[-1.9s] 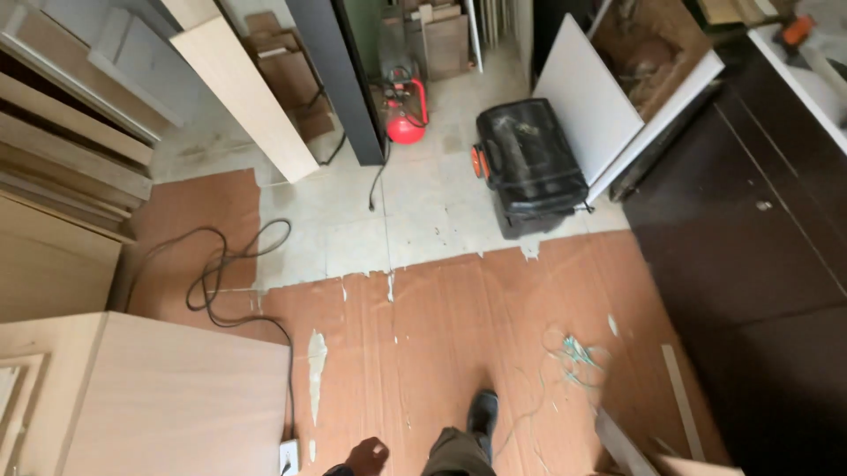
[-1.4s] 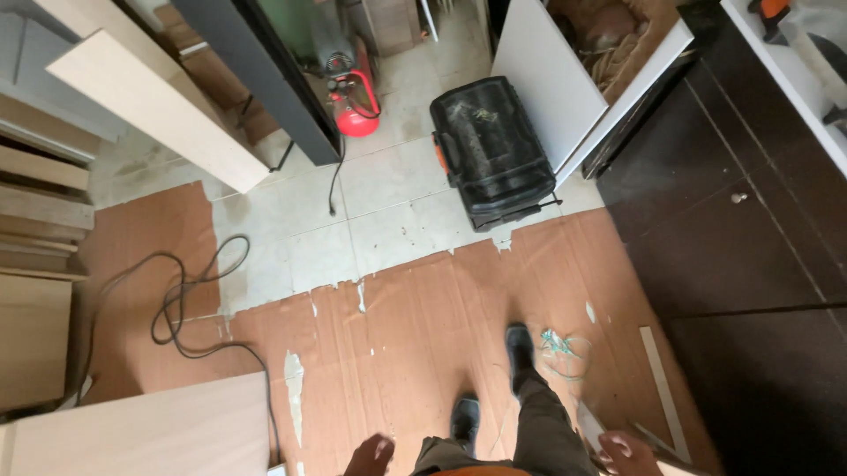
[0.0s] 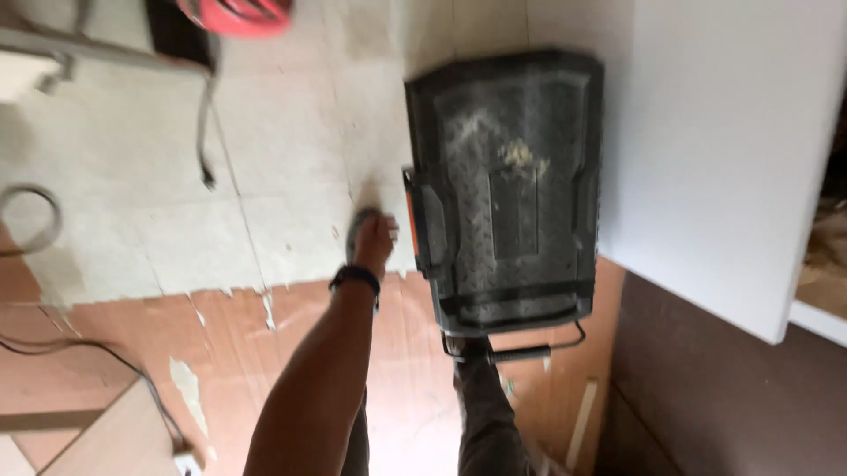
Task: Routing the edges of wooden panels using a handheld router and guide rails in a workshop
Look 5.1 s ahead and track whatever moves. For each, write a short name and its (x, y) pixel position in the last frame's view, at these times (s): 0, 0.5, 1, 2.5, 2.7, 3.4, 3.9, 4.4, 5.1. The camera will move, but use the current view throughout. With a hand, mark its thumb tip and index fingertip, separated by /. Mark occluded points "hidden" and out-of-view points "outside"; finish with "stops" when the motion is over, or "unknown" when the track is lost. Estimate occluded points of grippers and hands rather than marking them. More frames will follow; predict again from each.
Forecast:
black toolbox with orange-latched lid: (507, 196) (506, 201) (587, 218) (583, 199) stops
dark green power saw: hidden hidden (492, 147) (492, 147) (492, 147) (479, 129) (482, 123) (478, 131) (478, 131)
coiled black cord with white plug: hidden hidden (494, 243) (494, 243) (494, 243) (474, 269) stops
left hand: (381, 220)/(391, 221) (402, 229)/(391, 224) (575, 394)/(584, 387) (435, 281)/(432, 277) (463, 238)/(465, 214) (445, 144)/(461, 130) (459, 140)/(461, 129) (444, 210)/(452, 202) (460, 210)/(449, 193)

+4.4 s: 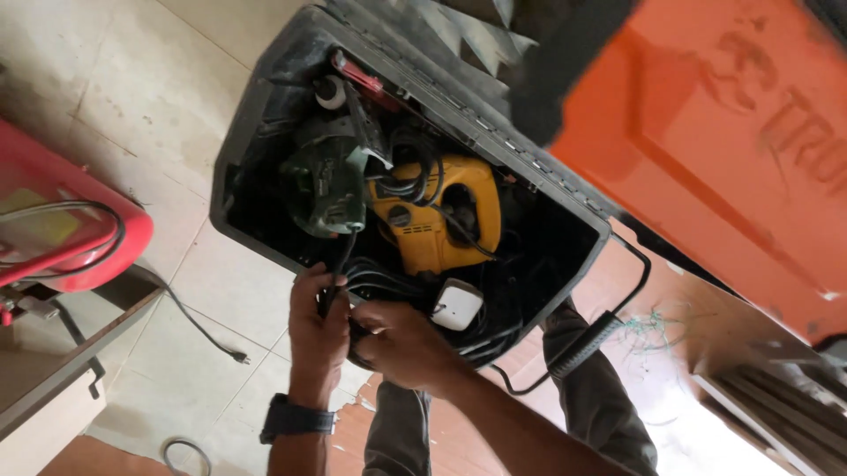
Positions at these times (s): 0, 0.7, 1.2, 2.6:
coiled black cord with white plug: (423, 315) (436, 314) (438, 313) (453, 307)
yellow jigsaw: (437, 214) (434, 223) (404, 262) (385, 247)
left hand: (340, 297)/(340, 281) (360, 278)/(340, 267) (338, 294)/(336, 290) (438, 316)/(435, 294)
right hand: (366, 335)/(355, 329) (458, 248)/(472, 222) (378, 312)/(390, 264) (484, 218)/(484, 182)

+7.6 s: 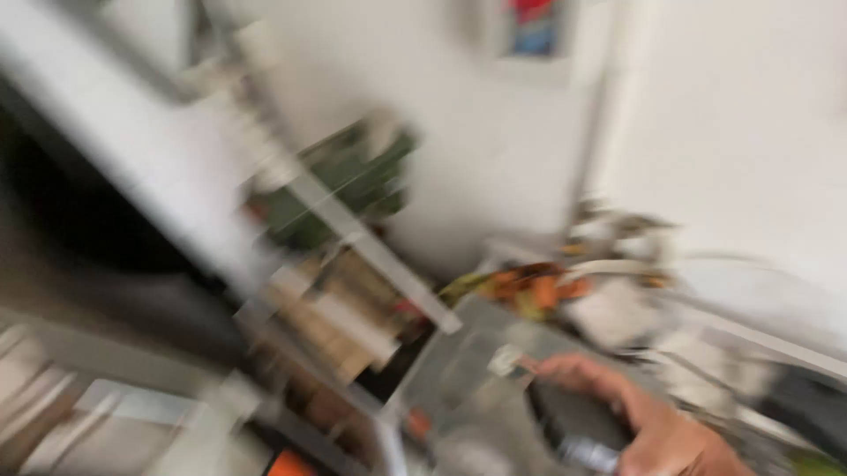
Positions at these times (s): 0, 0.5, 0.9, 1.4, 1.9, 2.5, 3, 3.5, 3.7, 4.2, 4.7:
black battery pack: (578, 423) outside hidden hidden hidden hidden hidden hidden hidden hidden hidden
left hand: outside/(376, 463) outside unknown
right hand: (603, 467)/(548, 379) outside unknown

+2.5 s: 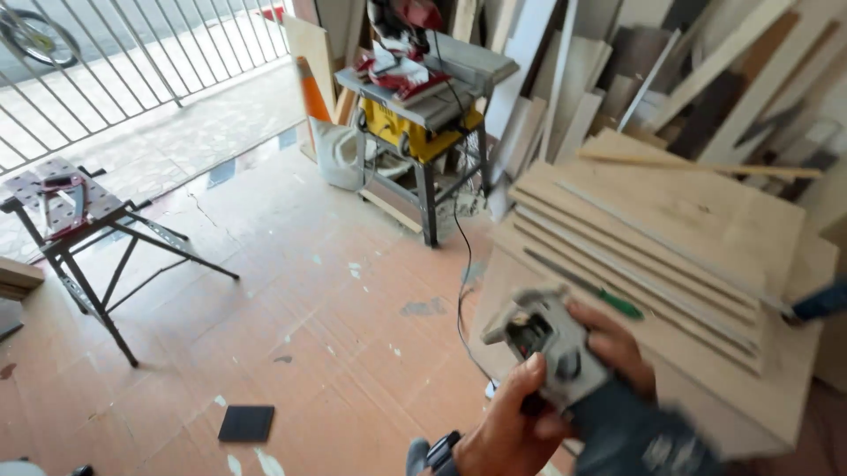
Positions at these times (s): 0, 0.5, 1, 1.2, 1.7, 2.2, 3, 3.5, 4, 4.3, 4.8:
Bosch cordless trim router: (582, 383) (463, 300) (505, 276) (515, 271) (523, 281) (518, 279) (506, 276) (504, 278) (510, 265) (500, 283) (499, 271)
left hand: (543, 353)/(585, 331) (466, 282)/(476, 266) (519, 261)/(516, 249) (529, 270)/(525, 263) (540, 271)/(518, 260) (534, 269)/(520, 255) (513, 287)/(486, 267) (508, 299)/(477, 278) (516, 274)/(500, 252) (499, 303)/(470, 280) (498, 284)/(473, 266)
right hand: (564, 405)/(599, 345) (513, 312)/(503, 332) (518, 319)/(544, 324) (539, 303)/(544, 293) (542, 312)/(549, 328) (542, 304)/(541, 304) (527, 300)/(533, 288) (527, 295)/(534, 283) (530, 290)/(539, 283) (524, 294)/(536, 318) (521, 294)/(519, 305)

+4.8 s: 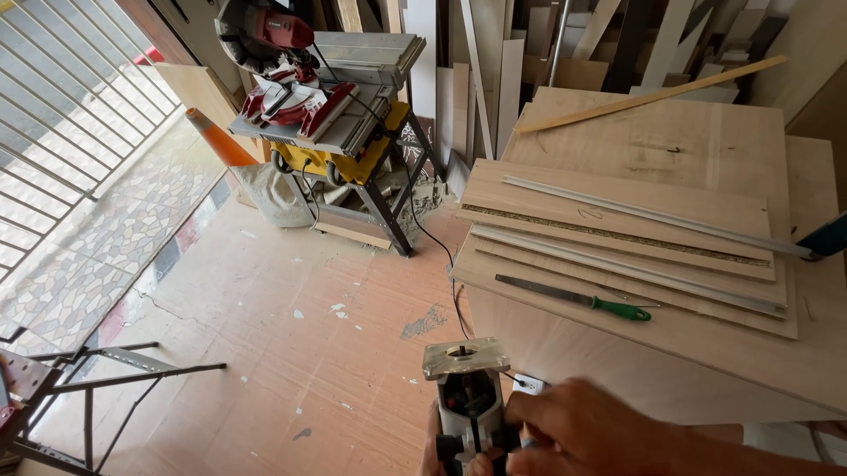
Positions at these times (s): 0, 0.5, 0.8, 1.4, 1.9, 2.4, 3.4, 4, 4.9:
Bosch cordless trim router: (470, 413) (443, 420) (405, 434) (462, 311) (473, 173) (500, 127) (487, 184) (470, 186) (463, 182)
black battery pack: hidden hidden hidden (533, 291) (510, 137) (544, 91) (525, 153) (501, 158) (487, 151)
left hand: (473, 455)/(439, 399) (447, 445)/(441, 385) (376, 422)/(422, 401) (406, 357)/(451, 392) (445, 139)/(469, 115) (496, 116)/(501, 87) (469, 230)/(480, 192) (471, 240)/(484, 199) (460, 236)/(476, 198)
right hand: (506, 466)/(511, 439) (475, 403)/outside (437, 450)/(411, 417) (449, 333)/(458, 292) (459, 202)/(469, 183) (479, 171)/(500, 153) (474, 184)/(497, 169) (457, 186)/(483, 172) (450, 182)/(474, 170)

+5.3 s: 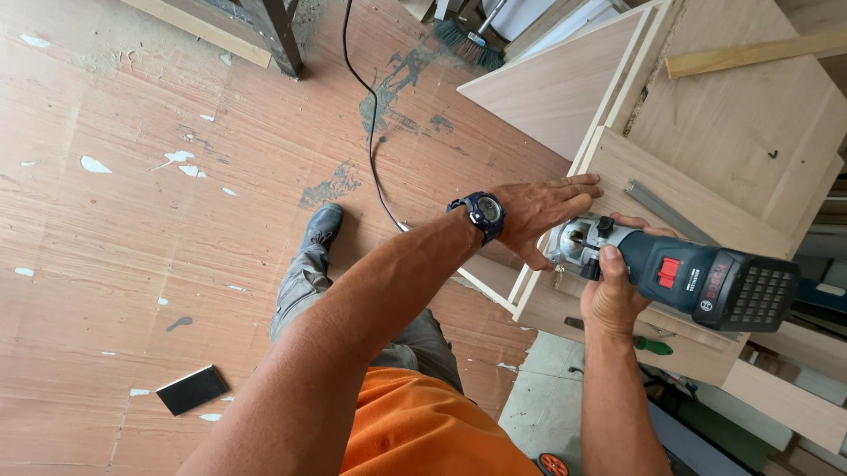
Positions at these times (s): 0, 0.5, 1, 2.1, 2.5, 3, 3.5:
Bosch cordless trim router: (638, 262) (636, 261) (636, 258) (637, 255) (638, 256) (653, 264) (660, 261)
black battery pack: (757, 294) (758, 293) (761, 290) (737, 291) (736, 292) (760, 293) (775, 292)
left hand: (544, 270)/(581, 212) (545, 272)/(587, 207) (554, 223)/(589, 206) (557, 203)/(598, 210) (561, 204)/(603, 209) (581, 215)/(607, 214) (570, 279)/(612, 210)
right hand: (610, 245)/(656, 236) (609, 245)/(656, 231) (607, 244)/(654, 229) (615, 239)/(661, 228) (618, 240)/(662, 229) (622, 246)/(665, 232) (632, 246)/(675, 234)

